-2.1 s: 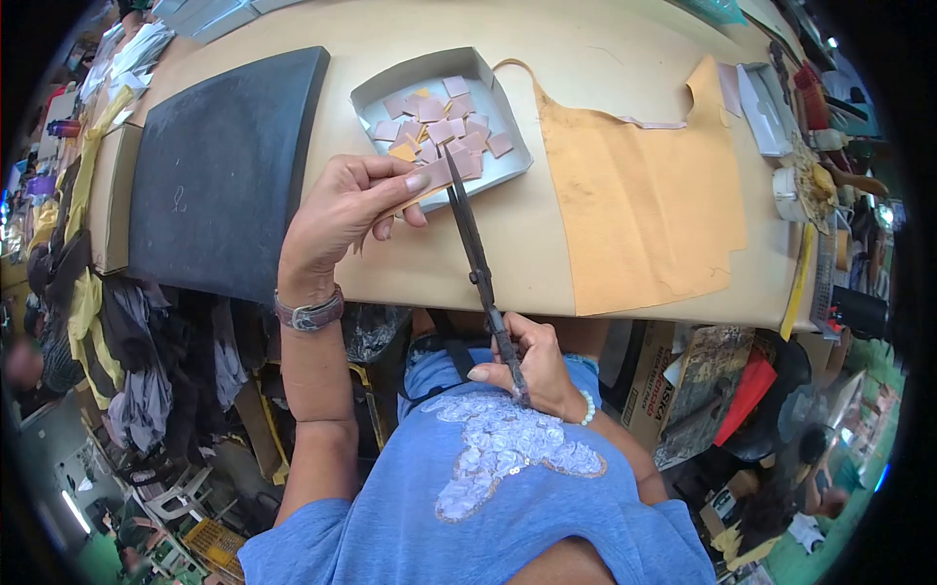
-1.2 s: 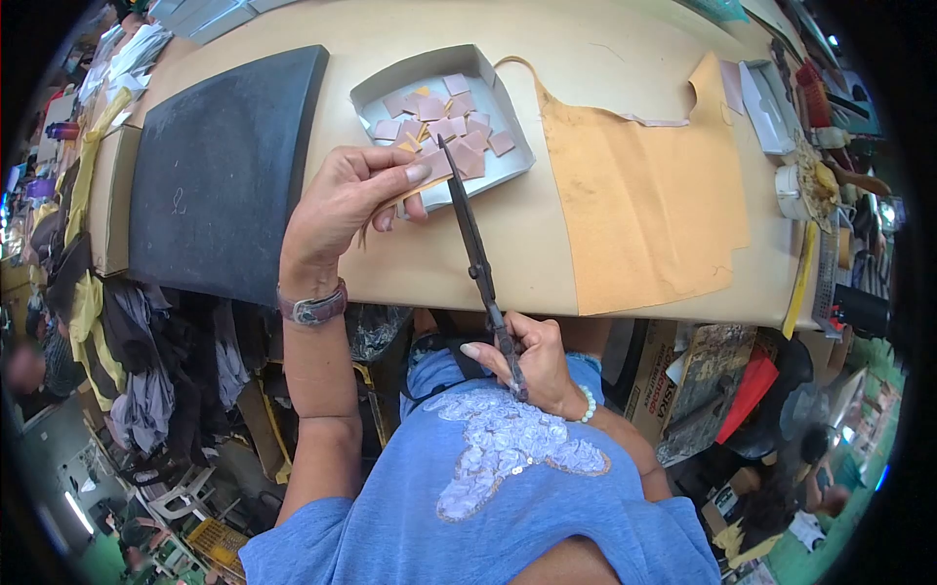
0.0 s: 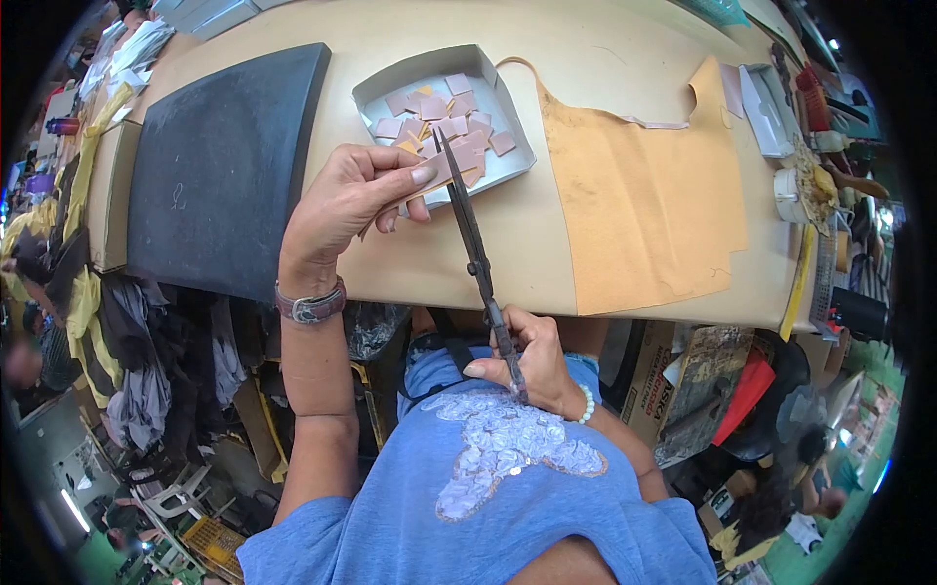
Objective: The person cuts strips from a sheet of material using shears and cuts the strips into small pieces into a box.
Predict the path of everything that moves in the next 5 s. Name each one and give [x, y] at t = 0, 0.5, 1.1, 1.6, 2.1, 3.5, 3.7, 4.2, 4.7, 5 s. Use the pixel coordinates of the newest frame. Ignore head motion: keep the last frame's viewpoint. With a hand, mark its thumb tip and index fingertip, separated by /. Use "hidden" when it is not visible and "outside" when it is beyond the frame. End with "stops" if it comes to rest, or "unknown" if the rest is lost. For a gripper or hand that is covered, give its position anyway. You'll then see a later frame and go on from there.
right hand: [462, 372]/[511, 352] [467, 349]/[508, 355] [463, 364]/[505, 355] [460, 378]/[502, 354] [458, 363]/[502, 350] [462, 371]/[503, 349] [460, 371]/[502, 350] [457, 373]/[501, 349] [459, 361]/[503, 348] [462, 353]/[500, 351]

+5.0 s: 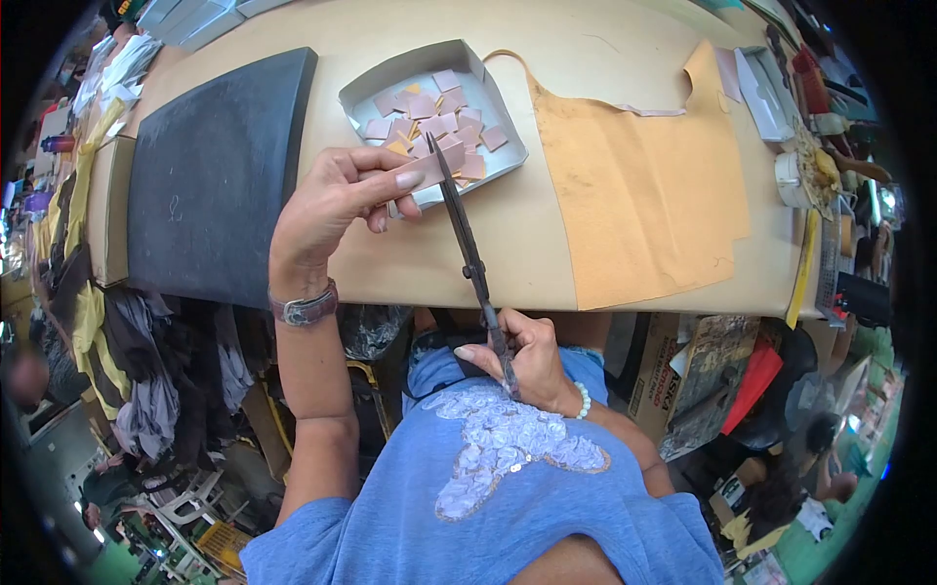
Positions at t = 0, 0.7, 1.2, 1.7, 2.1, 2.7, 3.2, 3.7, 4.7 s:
large dark metal shears: [474, 271] [482, 274] [475, 272] [473, 269] [473, 266] [471, 267] [466, 268] [615, 276] [618, 295]
short pink and orange folded strip: [427, 170] [415, 160] [432, 170] [436, 171] [439, 170] [435, 169] [420, 174] [421, 141] hidden
left hand: [412, 171]/[417, 176] [392, 158]/[401, 159] [415, 163]/[424, 162] [417, 165]/[427, 164] [425, 163]/[431, 166] [420, 162]/[427, 165] [409, 159]/[418, 162] [411, 134]/[409, 123] [552, 95]/[517, 82]
right hand: [461, 353]/[499, 350] [461, 371]/[503, 355] [455, 378]/[496, 353] [454, 376]/[490, 347] [454, 373]/[493, 346] [454, 371]/[488, 340] [460, 345]/[497, 343] [548, 336]/[576, 344] [624, 367]/[621, 384]

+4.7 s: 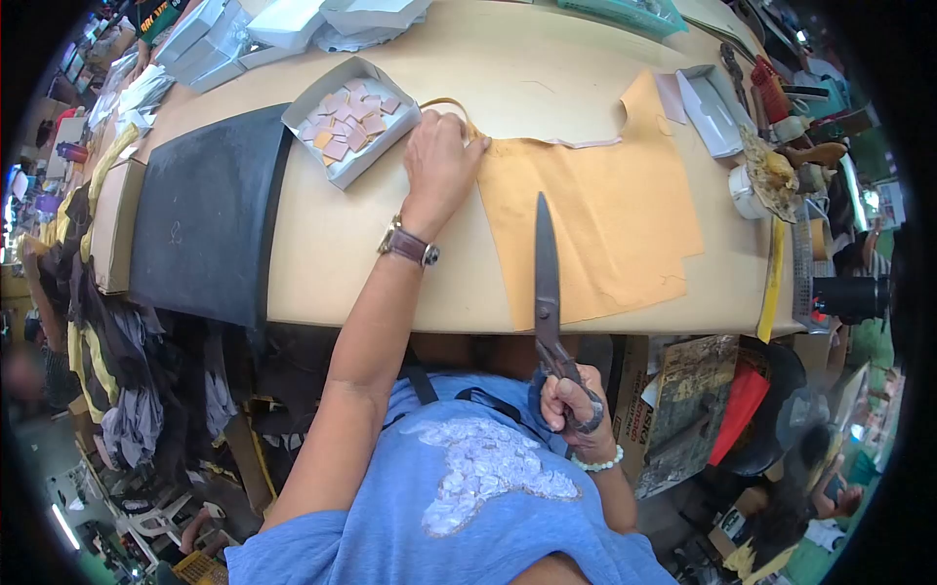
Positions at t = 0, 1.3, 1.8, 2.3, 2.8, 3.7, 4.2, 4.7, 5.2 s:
large dark metal shears: [546, 312] [561, 350] [522, 309] [524, 303] [524, 303] [676, 329] [742, 374] [621, 318] [594, 316]
large orange sheet: [589, 216] [658, 245] [659, 249] [660, 249] [660, 251] [669, 236] [696, 263] [610, 162] [594, 162]
thin orange offcut: [454, 102] [482, 191] [477, 182] [483, 182] [486, 181] [499, 288] hidden hidden hidden
left hand: [486, 139]/[457, 130] [554, 225]/[547, 221] [545, 217]/[548, 212] [547, 223]/[549, 218] [545, 221]/[545, 216] [541, 368]/[550, 364] [633, 249]/[619, 230] [552, 86]/[550, 59] [527, 245]/[538, 222]
right hand: [555, 379]/[558, 399] [565, 422]/[539, 419] [515, 367]/[479, 373] [504, 350]/[478, 365] [493, 346]/[479, 368] [626, 425]/[598, 377] [699, 454]/[671, 409] [614, 381]/[598, 400] [599, 381]/[589, 399]

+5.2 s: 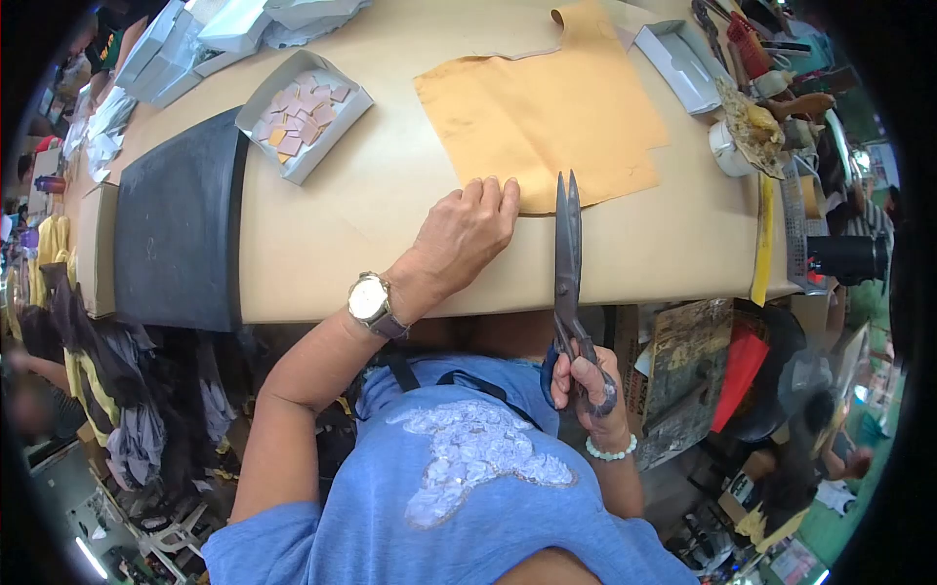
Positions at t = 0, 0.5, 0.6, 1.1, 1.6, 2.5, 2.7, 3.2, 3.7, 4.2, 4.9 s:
large dark metal shears: [565, 290] [529, 335] [523, 336] [477, 295] [474, 288] [472, 288] [471, 288] [471, 291] [470, 293] [465, 272] [462, 267]
large orange sheet: [545, 123] [523, 135] [517, 139] [477, 133] [467, 134] [464, 137] [463, 137] [476, 131] [494, 131] [480, 132] [454, 129]
left hand: [489, 220]/[499, 194] [460, 207]/[458, 184] [460, 193]/[460, 184] [437, 192]/[437, 164] [434, 196]/[429, 161] [432, 199]/[427, 162] [432, 200]/[426, 163] [434, 202]/[426, 163] [431, 195]/[425, 160] [436, 188]/[429, 149] [426, 179]/[420, 142]
right hand: [574, 359]/[567, 378] [537, 417]/[541, 415] [525, 424]/[531, 414] [468, 391]/[486, 376] [457, 382]/[482, 370] [453, 383]/[480, 371] [453, 380]/[481, 374] [452, 379]/[481, 378] [451, 376]/[480, 382] [444, 359]/[473, 362] [444, 347]/[471, 359]

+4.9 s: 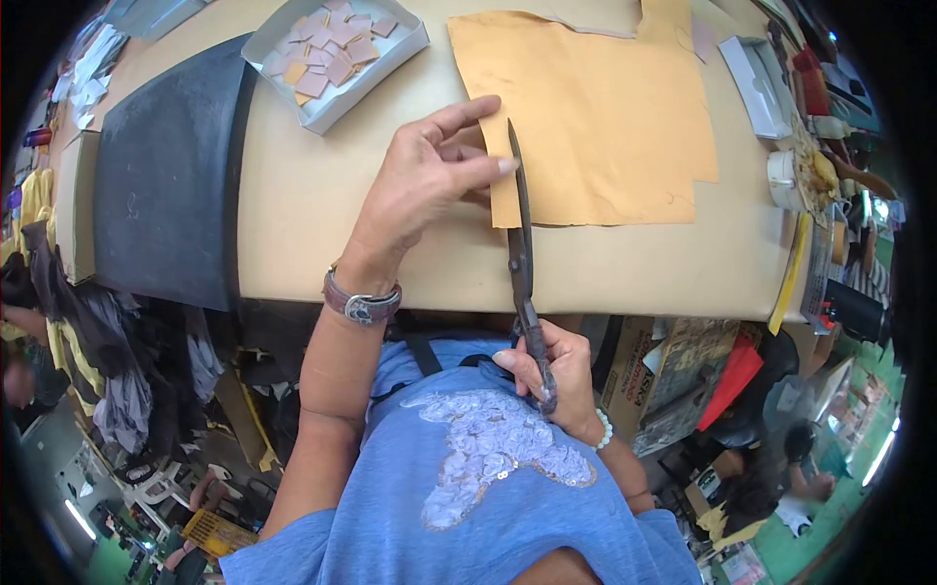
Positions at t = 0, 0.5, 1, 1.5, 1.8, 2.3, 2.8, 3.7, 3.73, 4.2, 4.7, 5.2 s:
large dark metal shears: [521, 263] [529, 250] [530, 250] [527, 238] [527, 210] [527, 210] [533, 207] [535, 190] [535, 186] [530, 160] [588, 138] [785, 71]
large orange sheet: [593, 123] [601, 122] [603, 123] [603, 124] [609, 130] [610, 130] [611, 131] [615, 129] [616, 128] [617, 125] [603, 130] [603, 130]
long orange strip with pink backing: [501, 164] [512, 168] [511, 171] [504, 142] [510, 145] [511, 144] [520, 134] [519, 130] [521, 129] [521, 122] [476, 117] [576, 173]
left hand: [505, 158]/[494, 105] [509, 150]/[495, 94] [511, 152]/[497, 93] [502, 114]/[489, 67] [501, 124]/[492, 67] [508, 125]/[498, 68] [505, 89]/[493, 45] [513, 95]/[494, 35] [515, 97]/[495, 35] [516, 99]/[493, 33] [494, 68]/[483, 24] [549, 213]/[531, 131]
right hand: [493, 355]/[518, 367] [502, 340]/[525, 344] [503, 337]/[528, 347] [500, 343]/[529, 350] [506, 321]/[532, 326] [504, 314]/[534, 327] [505, 316]/[535, 324] [508, 301]/[540, 308] [508, 296]/[540, 303] [500, 261]/[533, 273] [532, 262]/[561, 253] [675, 125]/[700, 133]

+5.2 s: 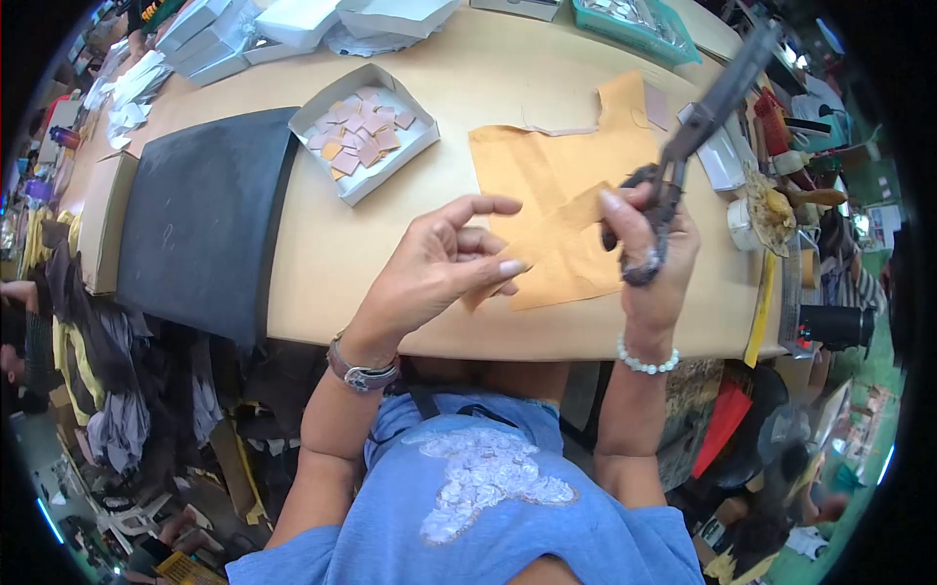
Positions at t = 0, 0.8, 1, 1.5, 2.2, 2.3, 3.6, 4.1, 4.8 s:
large dark metal shears: [691, 135] [496, 230] [483, 232] [584, 229] [566, 236] stops
long orange strip with pink backing: [542, 238] [458, 297] [455, 297] [481, 286] [499, 327] [499, 325] [491, 320] [477, 321] [478, 323]
left hand: [522, 265]/[512, 211] [445, 284]/[453, 263] [433, 286]/[441, 264] [454, 301]/[455, 269] [463, 329]/[477, 305] [464, 333]/[477, 302] [459, 324]/[464, 280] [467, 327]/[475, 290] [443, 317]/[465, 299]
right hand: [610, 196]/[629, 198] [464, 299]/[478, 299] [444, 305]/[460, 308] [571, 297]/[595, 292] [520, 347]/[511, 321] [517, 340]/[516, 323] [506, 335]/[504, 330] [492, 330]/[492, 330] [495, 325]/[491, 328]

